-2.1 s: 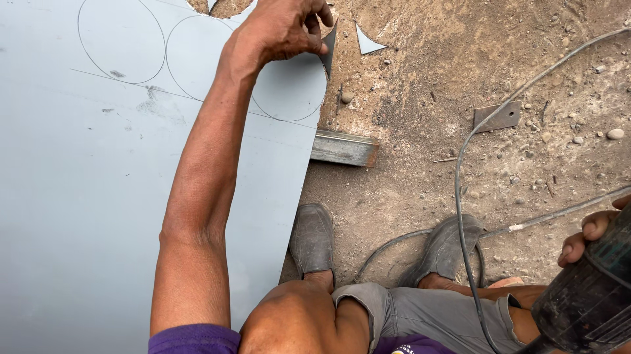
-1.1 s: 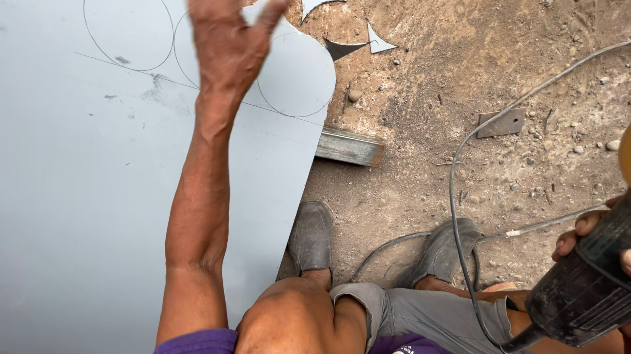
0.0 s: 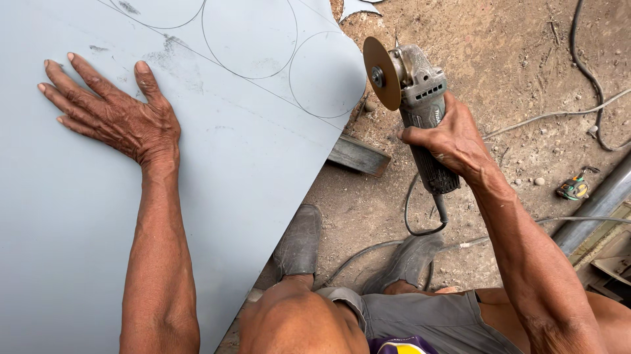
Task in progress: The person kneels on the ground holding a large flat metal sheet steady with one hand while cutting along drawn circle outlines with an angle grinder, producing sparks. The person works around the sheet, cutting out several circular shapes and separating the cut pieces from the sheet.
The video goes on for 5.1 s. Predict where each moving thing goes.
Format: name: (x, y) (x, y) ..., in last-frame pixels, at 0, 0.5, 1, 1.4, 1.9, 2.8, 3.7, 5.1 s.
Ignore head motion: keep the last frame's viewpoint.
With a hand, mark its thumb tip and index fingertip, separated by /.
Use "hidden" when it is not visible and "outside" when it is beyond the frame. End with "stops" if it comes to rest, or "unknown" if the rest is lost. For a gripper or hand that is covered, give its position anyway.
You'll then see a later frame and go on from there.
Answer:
angle grinder: (420, 110) (419, 95) (420, 88) (422, 98) (422, 74) (403, 143) (403, 122) (407, 108)
right hand: (408, 137)/(430, 101) (402, 121)/(429, 81) (407, 116)/(426, 80) (407, 120)/(427, 83) (412, 102)/(438, 57) (384, 163)/(411, 138) (383, 146)/(408, 120) (392, 135)/(423, 101)

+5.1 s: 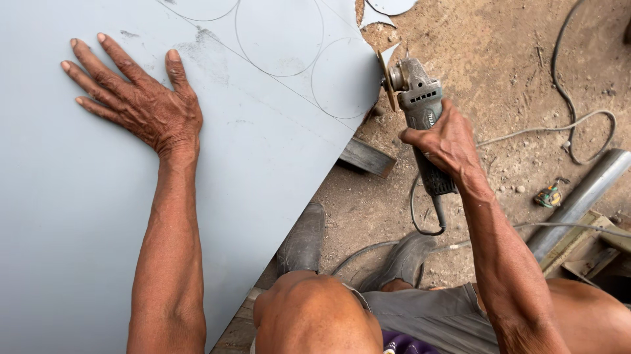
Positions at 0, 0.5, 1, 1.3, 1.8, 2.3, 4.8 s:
angle grinder: (422, 114) hidden hidden hidden hidden outside (458, 4)
left hand: (171, 56)/(103, 38) (172, 73)/(118, 66) (155, 65)/(76, 45) (158, 63)/(86, 44) (178, 49)/(114, 31) (288, 109)/(217, 90) (262, 109)/(221, 121)
right hand: (409, 138)/(436, 109) (567, 197)/(624, 164) (382, 206)/(416, 175) (355, 165)/(384, 130) (320, 219)/(289, 152) outside (458, 40)/(447, 1)

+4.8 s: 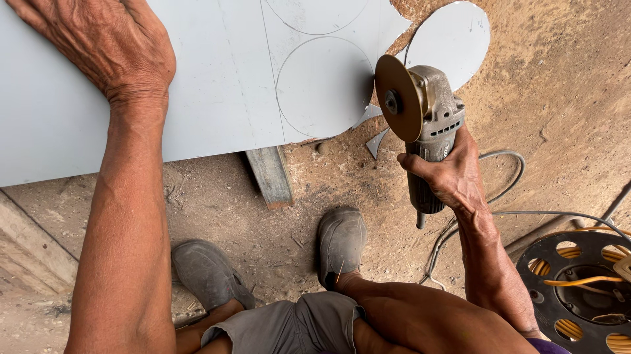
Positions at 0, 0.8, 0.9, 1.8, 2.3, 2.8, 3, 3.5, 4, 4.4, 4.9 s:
right hand: (404, 161)/(428, 121) (404, 164)/(427, 126) (404, 165)/(427, 125) (406, 165)/(426, 125) (403, 163)/(427, 121) (405, 165)/(428, 122) (406, 167)/(428, 120) (405, 165)/(429, 114) (403, 163)/(434, 107) (406, 162)/(443, 110) (406, 162)/(449, 106)

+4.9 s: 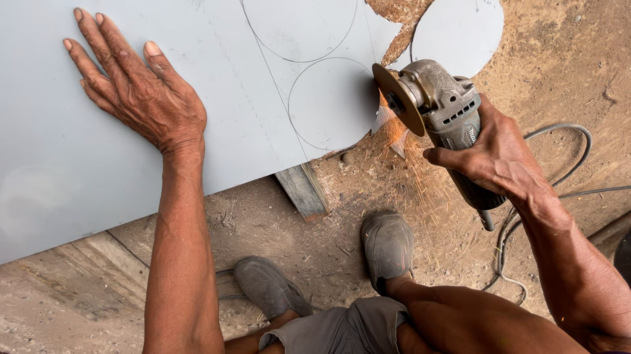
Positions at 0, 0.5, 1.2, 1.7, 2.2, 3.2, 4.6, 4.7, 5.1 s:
angle grinder: (449, 122) (450, 122) (449, 119) (449, 122) (449, 120) (448, 116) (451, 110) stops
right hand: (431, 158)/(472, 92) (432, 159)/(461, 98) (432, 160)/(458, 99) (431, 160)/(465, 97) (433, 159)/(478, 98) (429, 156)/(454, 96) (433, 152)/(457, 88) (433, 151)/(456, 89) (431, 148)/(451, 85)

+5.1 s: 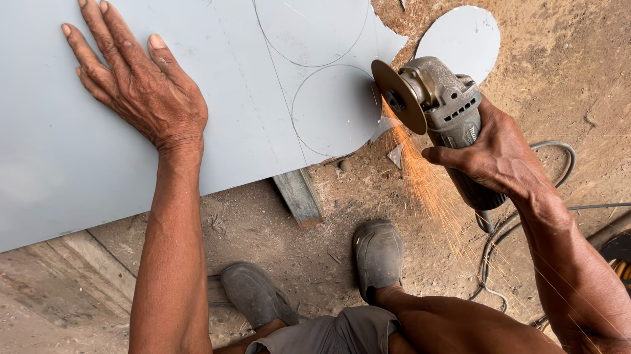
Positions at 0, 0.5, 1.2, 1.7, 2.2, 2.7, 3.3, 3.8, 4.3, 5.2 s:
angle grinder: (450, 120) (452, 119) (451, 116) (450, 115) (451, 116) (448, 109) (452, 115) (457, 124) (507, 154) (483, 143)
left hand: (155, 43)/(111, 7) (154, 43)/(109, 8) (155, 42)/(111, 8) (154, 42)/(110, 7) (153, 41)/(108, 6) (153, 42)/(108, 5) (154, 41)/(109, 8) (154, 42)/(109, 7) (156, 47)/(122, 23) (143, 49)/(111, 21)
right hand: (431, 160)/(452, 100) (432, 160)/(452, 96) (433, 160)/(450, 98) (434, 159)/(451, 100) (433, 159)/(453, 99) (432, 155)/(454, 97) (436, 161)/(455, 105) (444, 164)/(467, 115) (472, 194)/(503, 141) (449, 187)/(489, 131)

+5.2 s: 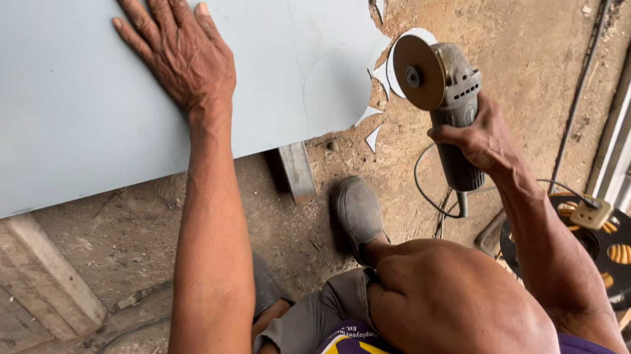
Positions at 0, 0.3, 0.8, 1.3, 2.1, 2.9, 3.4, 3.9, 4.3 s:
angle grinder: (454, 106) (437, 93) (429, 91) (428, 92) (430, 92) (428, 83) (430, 88) (430, 85) (430, 83)
right hand: (435, 137)/(454, 102) (429, 121)/(436, 87) (419, 115)/(425, 82) (418, 117)/(424, 86) (420, 116)/(425, 82) stops

